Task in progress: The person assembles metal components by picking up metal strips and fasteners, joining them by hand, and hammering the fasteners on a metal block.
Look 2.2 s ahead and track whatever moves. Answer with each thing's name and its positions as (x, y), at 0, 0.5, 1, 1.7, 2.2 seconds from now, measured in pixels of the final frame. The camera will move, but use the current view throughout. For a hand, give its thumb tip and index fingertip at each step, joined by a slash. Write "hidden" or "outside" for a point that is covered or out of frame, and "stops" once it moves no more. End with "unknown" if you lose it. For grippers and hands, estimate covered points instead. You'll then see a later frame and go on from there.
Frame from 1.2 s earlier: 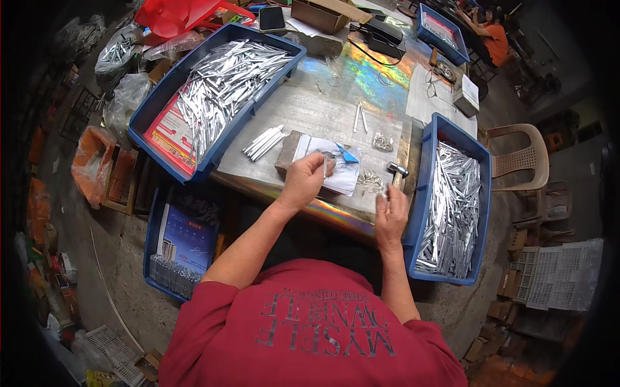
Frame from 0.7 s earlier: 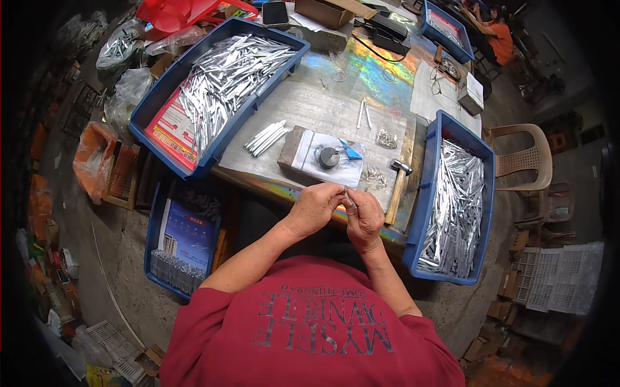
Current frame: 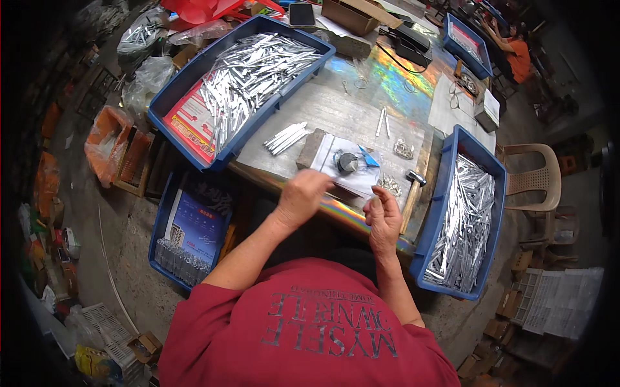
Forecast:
silver metal strip: (327, 180) (289, 140) hidden hidden hidden
left hand: (328, 184)/(326, 181) (288, 151)/(283, 150) (275, 135)/(269, 134) (211, 128)/(211, 127) (317, 197)/(316, 193)
right hand: (377, 197)/(370, 190) (376, 207)/(368, 203) (376, 207)/(367, 205) (374, 210)/(367, 208) (351, 207)/(353, 197)

